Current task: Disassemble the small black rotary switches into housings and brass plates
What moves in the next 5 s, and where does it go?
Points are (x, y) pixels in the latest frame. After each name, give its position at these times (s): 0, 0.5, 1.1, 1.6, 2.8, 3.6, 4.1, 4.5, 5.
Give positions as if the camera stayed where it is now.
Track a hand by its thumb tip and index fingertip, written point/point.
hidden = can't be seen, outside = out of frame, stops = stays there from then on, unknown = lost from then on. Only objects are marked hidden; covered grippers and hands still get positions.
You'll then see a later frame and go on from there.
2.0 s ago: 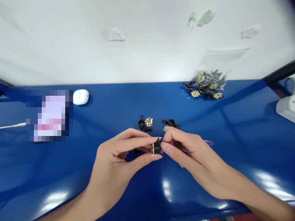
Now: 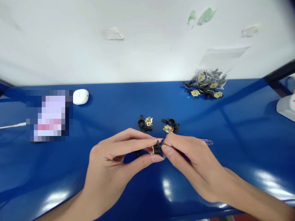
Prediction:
right hand: (163, 149)/(175, 163) (162, 149)/(172, 165) (166, 148)/(168, 158) (166, 152)/(175, 168) (163, 152)/(177, 167) (167, 152)/(176, 167) (164, 154)/(175, 167) (165, 154)/(170, 164) (163, 155)/(175, 168)

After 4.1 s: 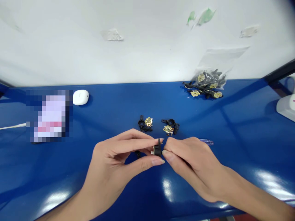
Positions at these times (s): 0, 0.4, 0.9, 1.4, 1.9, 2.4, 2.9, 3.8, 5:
black rotary switch with brass plate: (158, 150) (157, 149) (158, 152) (157, 151) (159, 153) (157, 149) (156, 149) (157, 151) (159, 156)
right hand: (164, 155)/(175, 168) (165, 155)/(170, 165) (164, 156)/(175, 168) (163, 156)/(172, 165) (163, 154)/(172, 165) (169, 150)/(168, 162) (170, 152)/(169, 165) (166, 155)/(178, 169) (165, 155)/(172, 173)

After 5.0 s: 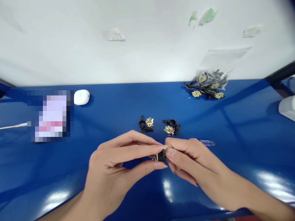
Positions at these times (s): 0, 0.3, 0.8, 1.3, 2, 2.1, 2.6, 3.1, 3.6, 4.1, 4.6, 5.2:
black rotary switch with brass plate: (160, 157) (158, 150) (159, 151) (160, 153) (159, 150) (160, 149) (159, 146) (160, 146) (160, 150) (173, 152) (176, 154) (178, 154)
left hand: (163, 162)/(171, 154) (162, 156)/(166, 146) (164, 161)/(167, 147) (165, 162)/(169, 148) (163, 161)/(167, 147) (162, 159)/(165, 144) (163, 153)/(165, 139) (164, 153)/(169, 140) (164, 156)/(164, 143) (152, 134)/(155, 133) (153, 133)/(148, 142) (149, 134)/(143, 143)
right hand: (166, 156)/(174, 174) (166, 155)/(172, 165) (168, 156)/(173, 169) (166, 157)/(176, 172) (171, 153)/(177, 170) (174, 150)/(177, 164) (163, 154)/(164, 152) (164, 156)/(165, 156) (169, 158)/(171, 160) (176, 157)/(181, 159) (169, 164)/(180, 151) (178, 155)/(175, 155)

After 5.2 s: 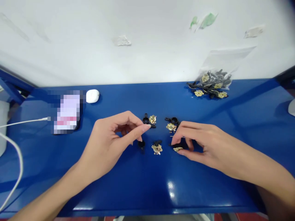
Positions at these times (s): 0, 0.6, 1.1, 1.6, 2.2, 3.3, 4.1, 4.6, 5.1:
empty black switch housing: (142, 145) (142, 145) (142, 145) (142, 145) (142, 145) (141, 141) (139, 140) (136, 140) (138, 143)
left hand: (151, 127)/(145, 135) (143, 120)/(153, 124) (138, 120)/(151, 127) (137, 120)/(147, 126) (147, 147)/(145, 137) (145, 148)/(145, 140) (144, 148)/(143, 143) (136, 145)/(140, 142) (138, 149)/(141, 145)
right hand: (178, 148)/(175, 148) (179, 149)/(175, 148) (178, 150)/(175, 148) (178, 151)/(174, 144) (178, 150)/(176, 149) (181, 152)/(176, 147) (177, 150)/(175, 143) (188, 127)/(188, 123) (184, 126)/(184, 125)

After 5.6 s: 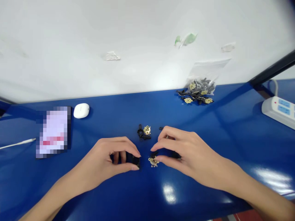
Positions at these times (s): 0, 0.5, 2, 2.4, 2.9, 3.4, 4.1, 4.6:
black switch rotor shaft: (154, 154) (151, 151) (136, 152) (138, 157) (143, 163) (145, 163) (142, 162) (142, 163)
left hand: (140, 167)/(140, 161) (142, 162)/(145, 148) (138, 156)/(141, 152) (139, 162)/(142, 154) (148, 167)/(146, 161) (148, 166)/(144, 161) (145, 164)/(142, 161) (144, 163)/(139, 161)
right hand: (158, 156)/(152, 154) (151, 153)/(151, 154) (154, 151)/(157, 157) (150, 151)/(153, 154) (152, 163)/(149, 161) (151, 164)/(144, 165) (150, 161)/(146, 163) (150, 163)/(144, 168)

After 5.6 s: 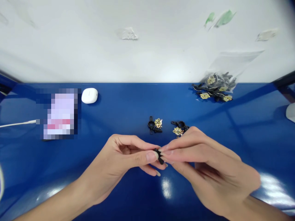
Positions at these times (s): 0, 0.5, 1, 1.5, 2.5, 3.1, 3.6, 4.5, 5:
black switch rotor shaft: (159, 156) (151, 140) (145, 133) (147, 135) (161, 159) (162, 163) (161, 161) (164, 173) (164, 176)
left hand: (166, 155)/(163, 152) (154, 137)/(153, 136) (145, 128)/(145, 130) (147, 132)/(147, 133) (165, 159)/(166, 156) (167, 162)/(167, 160) (166, 159)/(165, 158) (167, 176)/(166, 167) (165, 188)/(163, 149)
right hand: (167, 157)/(164, 161) (170, 145)/(165, 144) (172, 152)/(170, 158) (168, 156)/(169, 163) (169, 159)/(168, 164) (163, 164)/(169, 169) (160, 170)/(166, 158) (164, 170)/(162, 171) (169, 176)/(154, 174)

